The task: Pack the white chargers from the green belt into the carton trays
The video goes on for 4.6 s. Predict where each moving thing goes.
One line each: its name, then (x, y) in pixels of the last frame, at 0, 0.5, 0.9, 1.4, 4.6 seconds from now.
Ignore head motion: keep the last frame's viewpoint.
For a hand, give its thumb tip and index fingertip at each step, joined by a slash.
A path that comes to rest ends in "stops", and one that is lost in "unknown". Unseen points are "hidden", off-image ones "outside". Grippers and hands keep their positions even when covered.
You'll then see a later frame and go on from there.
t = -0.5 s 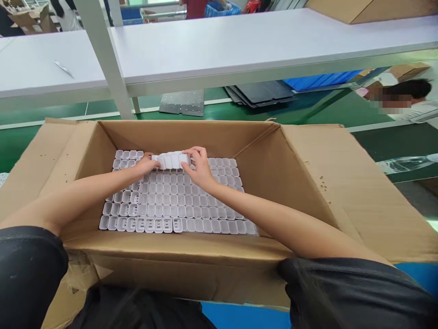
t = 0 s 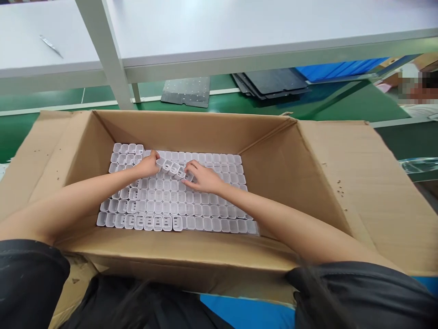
row of white charger shells: (174, 169) (169, 165) (160, 169) (146, 208) hidden
left hand: (156, 170)/(158, 157) (154, 157)/(165, 144) (150, 149)/(161, 133) (154, 149)/(162, 133) (33, 219)/(32, 200)
right hand: (184, 180)/(185, 173) (189, 173)/(159, 170) (181, 174)/(155, 176) (164, 209)/(143, 223) outside

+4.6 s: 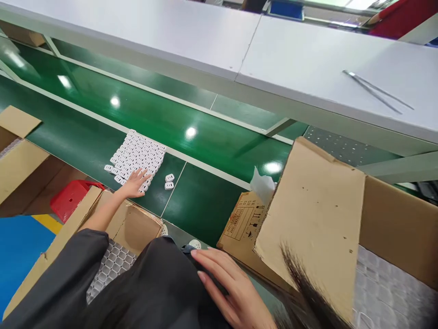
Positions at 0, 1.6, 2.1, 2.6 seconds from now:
row of four white charger shells: (139, 184) (166, 199) hidden hidden
left hand: (144, 193)/(152, 175) (140, 203)/(169, 173) unknown
right hand: (203, 271)/(191, 255) outside/(251, 316) unknown

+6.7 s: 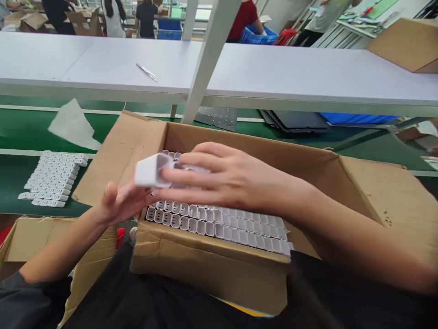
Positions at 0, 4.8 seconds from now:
left hand: (114, 190)/(159, 164) (11, 185)/(90, 162)
right hand: (189, 181)/(158, 188) (81, 196)/(36, 210)

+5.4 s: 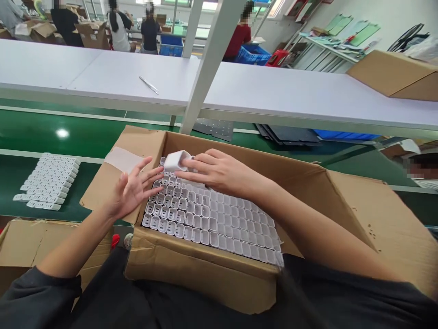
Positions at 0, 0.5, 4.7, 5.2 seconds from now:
row of white charger shells: (182, 164) (193, 184) hidden hidden
row of three white charger shells: hidden hidden (69, 201) (60, 200)
left hand: (123, 168)/(155, 158) (146, 176)/(150, 159) (73, 208)/(71, 192) (29, 199)/(69, 193)
right hand: (200, 174)/(177, 175) (198, 187)/(194, 191) unknown

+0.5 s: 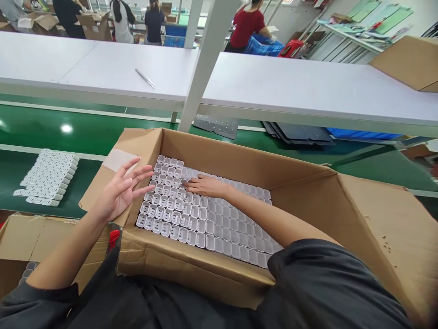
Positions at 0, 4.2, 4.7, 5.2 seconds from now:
row of three white charger shells: hidden (67, 197) (52, 197) (4, 189)
left hand: (134, 177)/(140, 158) (71, 204)/(69, 188) (20, 196)/(61, 191) outside/(67, 177)

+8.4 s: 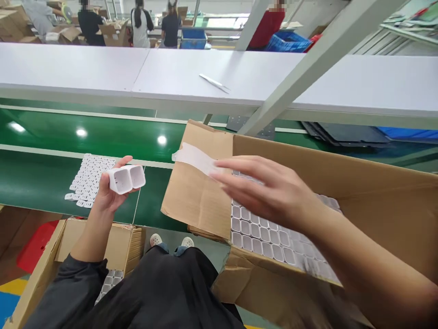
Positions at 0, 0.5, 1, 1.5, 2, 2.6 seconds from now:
pair of white charger shells: (127, 178) (228, 193) (284, 183) (271, 187) (277, 182) (263, 178)
left hand: (106, 172)/(130, 159) (238, 181)/(240, 168) (217, 188)/(216, 175) (217, 188)/(216, 177) (219, 190)/(219, 180) (220, 193)/(221, 186)
right hand: (226, 185)/(209, 177) (279, 190)/(244, 194) (296, 183)/(285, 182) (278, 189)/(266, 189) (285, 179)/(272, 176) (275, 175)/(263, 173)

